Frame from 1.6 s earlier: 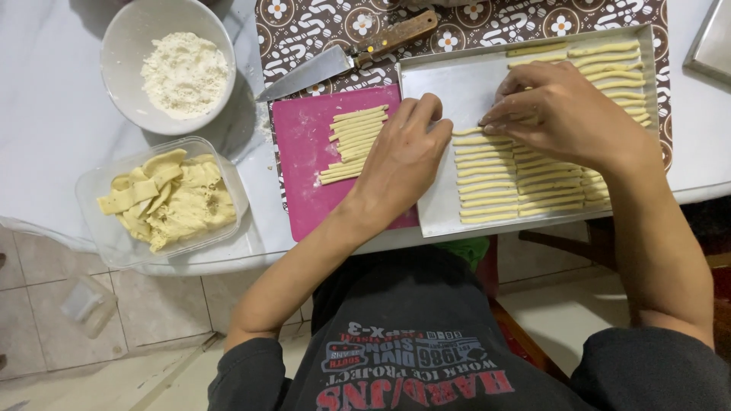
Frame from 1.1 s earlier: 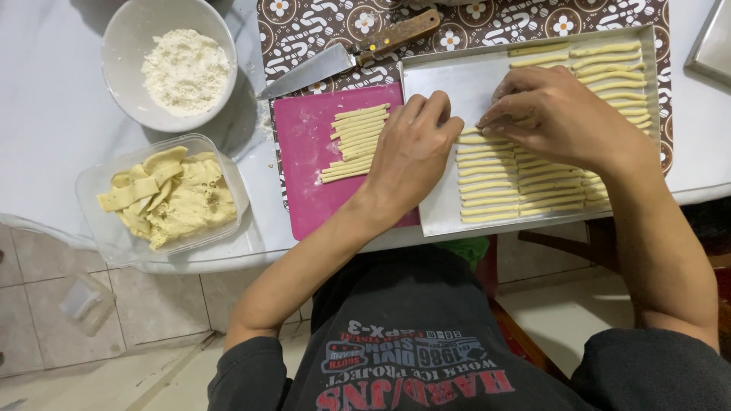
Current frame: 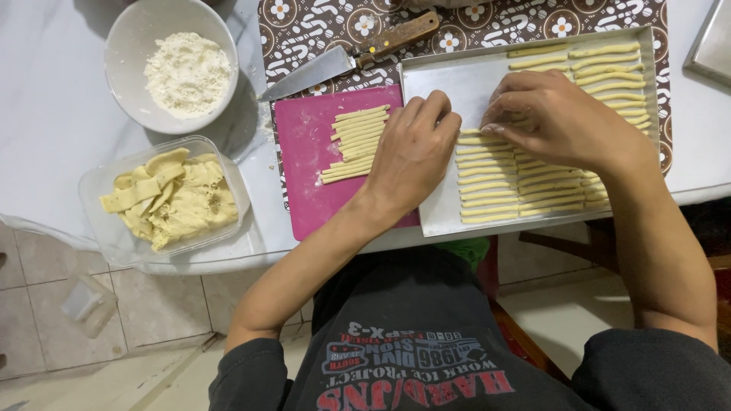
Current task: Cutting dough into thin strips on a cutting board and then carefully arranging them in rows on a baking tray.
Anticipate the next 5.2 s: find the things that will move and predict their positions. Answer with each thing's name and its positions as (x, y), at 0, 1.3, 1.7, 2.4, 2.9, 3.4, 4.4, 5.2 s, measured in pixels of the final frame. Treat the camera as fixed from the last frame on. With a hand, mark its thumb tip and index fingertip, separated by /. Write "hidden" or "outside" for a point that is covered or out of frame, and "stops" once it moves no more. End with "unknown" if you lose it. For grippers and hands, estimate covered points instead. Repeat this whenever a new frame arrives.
left hand: (439, 123)/(443, 134) (434, 125)/(440, 134) (434, 132)/(438, 141) (382, 171)/(376, 158) (321, 191)/(314, 179) (323, 195)/(318, 183) (336, 197)/(334, 195) (449, 153)/(442, 151)
right hand: (493, 132)/(488, 125) (513, 133)/(518, 120) (510, 132)/(507, 119) (672, 88)/(672, 72) (603, 102)/(598, 84) (489, 173)/(480, 153) (413, 203)/(396, 177) (475, 164)/(474, 151)

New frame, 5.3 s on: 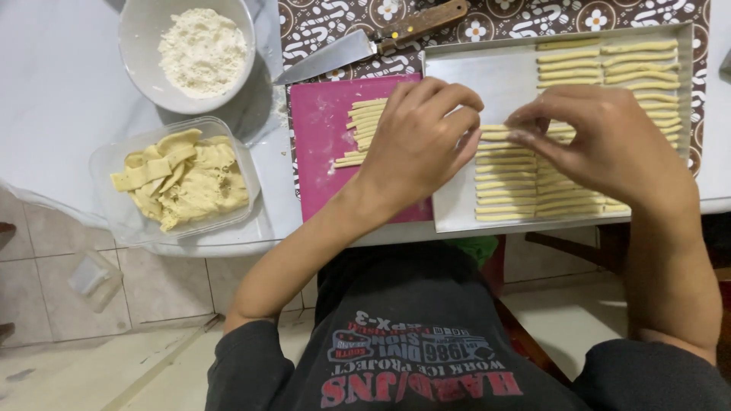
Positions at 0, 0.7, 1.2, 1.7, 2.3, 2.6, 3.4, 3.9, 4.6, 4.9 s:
thin dough strip: (349, 163) (349, 163) (349, 163) (349, 163) (349, 163) (349, 163) (349, 163) (354, 164) (363, 176) (373, 167)
left hand: (480, 131)/(475, 124) (460, 109)/(461, 113) (476, 131)/(466, 131) (473, 134)/(466, 127) (474, 132)/(477, 117) (461, 130)/(471, 104) (335, 175)/(329, 167) (345, 174)/(336, 175) (360, 189)/(356, 180) (379, 182)/(375, 167)
right hand: (508, 144)/(510, 127) (539, 108)/(535, 91) (541, 112)/(534, 99) (534, 120)/(528, 105) (532, 119)/(532, 103) (534, 117)/(533, 104) (485, 172)/(481, 160) (485, 173)/(482, 161) (404, 195)/(398, 165) (389, 201)/(384, 170)

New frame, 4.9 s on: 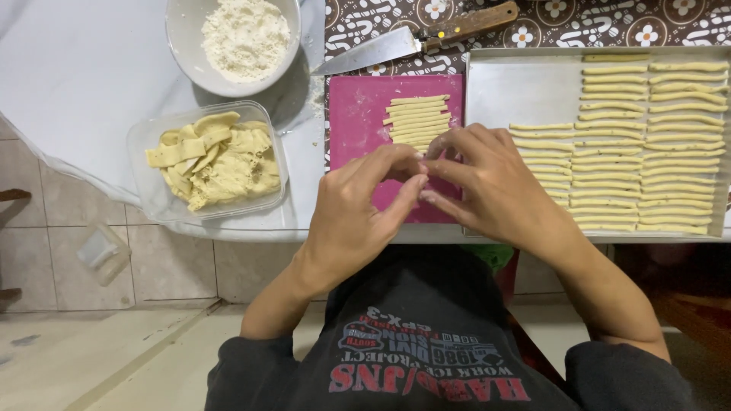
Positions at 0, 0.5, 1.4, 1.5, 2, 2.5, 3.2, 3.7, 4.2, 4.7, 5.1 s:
thin dough strip: (421, 161) (495, 155) (541, 114) (542, 114) (542, 113) (541, 112) (541, 114) (539, 117) (543, 116) stops
left hand: (423, 177)/(420, 162) (486, 152)/(486, 133) (487, 105)/(505, 111) (484, 107)/(502, 110) (500, 105)/(496, 115) (505, 105)/(502, 109) (508, 108)/(503, 111) (517, 116)/(512, 117) (519, 118)/(511, 123) (527, 123)/(528, 116) (522, 119)/(529, 111)
right hand: (421, 198)/(420, 167) (496, 172)/(492, 163) (572, 114)/(567, 104) (580, 110)/(572, 100) (572, 118)/(570, 105) (571, 120)/(579, 107) (573, 118)/(571, 104) (568, 120)/(547, 109) (578, 118)/(555, 110) (584, 119)/(565, 107) (611, 108)/(597, 95)

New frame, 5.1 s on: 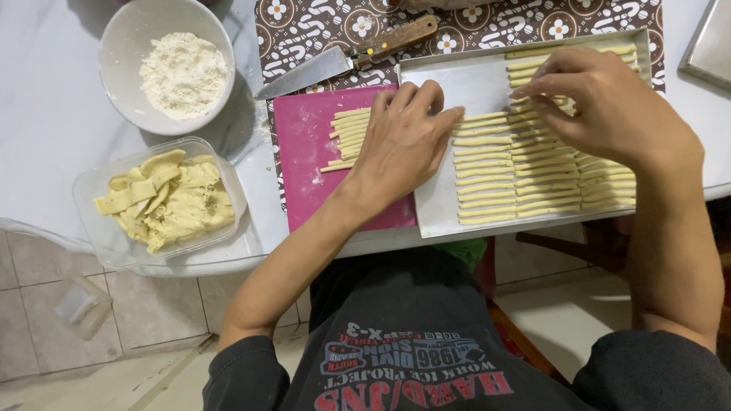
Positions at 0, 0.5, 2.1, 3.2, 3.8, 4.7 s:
thin dough strip: (337, 168) (337, 168) (337, 168) (343, 167) (346, 168) (405, 174)
left hand: (452, 124)/(458, 115) (445, 125)/(445, 129) (325, 179)/(315, 169) (328, 178)/(323, 175) (329, 180)/(325, 181) (400, 179)/(399, 167)
right hand: (531, 103)/(518, 92) (594, 93)/(576, 84) (562, 114)/(556, 97) (628, 83)/(618, 89) (443, 194)/(440, 173) (407, 190)/(404, 177)

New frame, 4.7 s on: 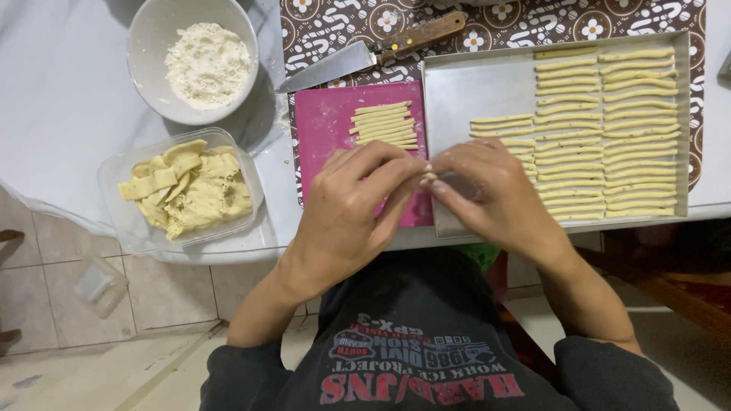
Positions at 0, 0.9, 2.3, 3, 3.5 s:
thin dough strip: (428, 174) (498, 106) stops
left hand: (423, 179)/(422, 166) (451, 105)/(461, 118) (454, 97)/(458, 112) stops
right hand: (426, 190)/(424, 176) (515, 108)/(513, 92) (527, 110)/(534, 95) stops

